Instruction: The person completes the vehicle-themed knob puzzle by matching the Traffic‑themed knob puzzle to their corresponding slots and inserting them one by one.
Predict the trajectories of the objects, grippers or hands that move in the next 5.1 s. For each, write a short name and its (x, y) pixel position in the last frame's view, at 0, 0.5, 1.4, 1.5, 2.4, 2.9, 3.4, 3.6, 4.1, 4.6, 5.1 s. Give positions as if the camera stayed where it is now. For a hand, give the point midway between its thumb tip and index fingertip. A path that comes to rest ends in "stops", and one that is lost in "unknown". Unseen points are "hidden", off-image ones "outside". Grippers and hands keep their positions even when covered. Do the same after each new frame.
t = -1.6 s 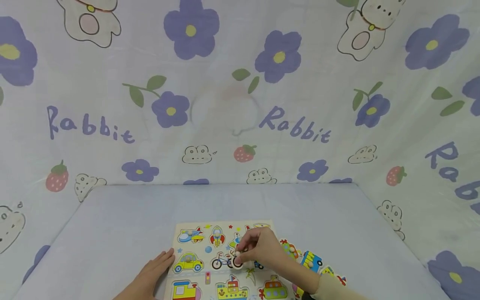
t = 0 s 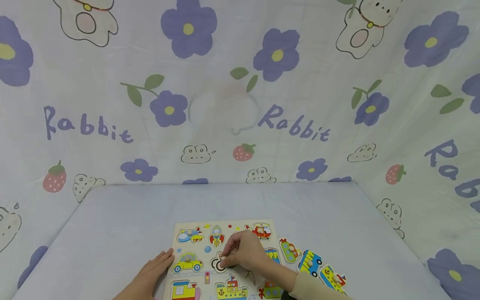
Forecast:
right hand: (228, 249) (225, 249) (226, 249) (226, 249) (226, 248) (226, 248) (226, 248) (226, 248) (227, 247) (279, 248) (311, 249)

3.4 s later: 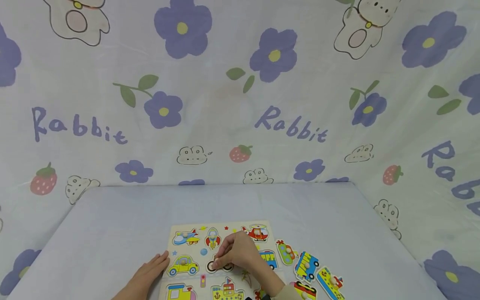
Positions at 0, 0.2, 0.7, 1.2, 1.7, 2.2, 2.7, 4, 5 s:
blue bus puzzle piece: (307, 266) (307, 266) (307, 266) (307, 266) (307, 266) (306, 267) (306, 267) (302, 262) (293, 255)
right hand: (223, 250) (223, 250) (224, 249) (276, 250) (308, 250) (304, 251) (303, 254) (303, 249) (292, 242)

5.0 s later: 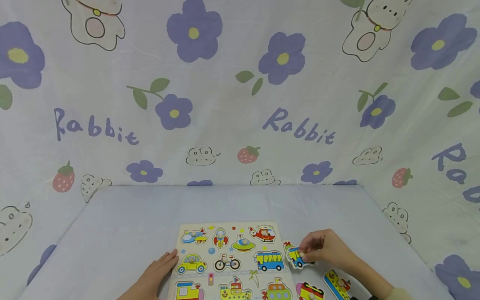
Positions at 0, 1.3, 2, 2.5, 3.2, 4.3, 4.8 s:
blue bus puzzle piece: (300, 256) (285, 258) (270, 260) stops
right hand: (299, 244) (283, 244) (269, 246) stops

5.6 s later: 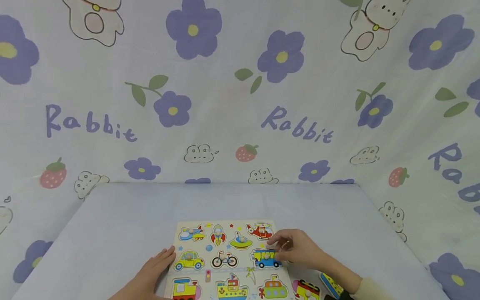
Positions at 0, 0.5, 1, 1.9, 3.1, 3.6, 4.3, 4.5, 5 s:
red and yellow train puzzle piece: (307, 291) (307, 291) (307, 291) (305, 291) (305, 283) (295, 271) (262, 256) (254, 256) (235, 263)
right hand: (273, 241) (310, 235) (307, 267) (306, 279) (305, 269) (294, 259) (266, 246) (259, 246) (240, 251)

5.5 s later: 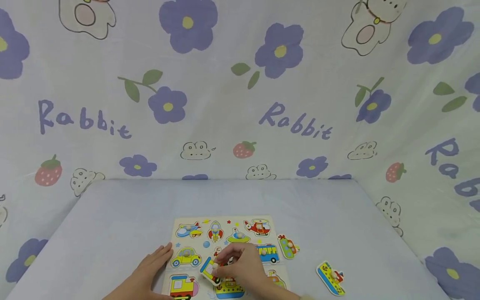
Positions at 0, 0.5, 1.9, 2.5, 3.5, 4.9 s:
red and yellow train puzzle piece: (214, 268) (195, 278) (183, 284) stops
right hand: (221, 253) (204, 260) (196, 271) (194, 271) stops

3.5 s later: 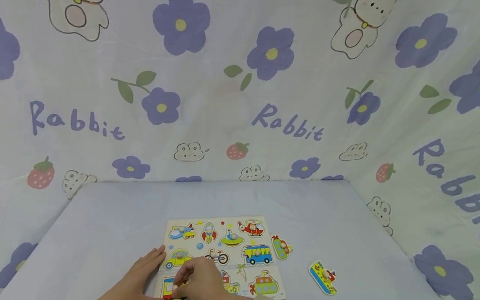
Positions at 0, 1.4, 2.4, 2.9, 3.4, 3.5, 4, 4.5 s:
right hand: (184, 276) (186, 275) (186, 270) (246, 231) (320, 245) (326, 252) (319, 261) (318, 263)

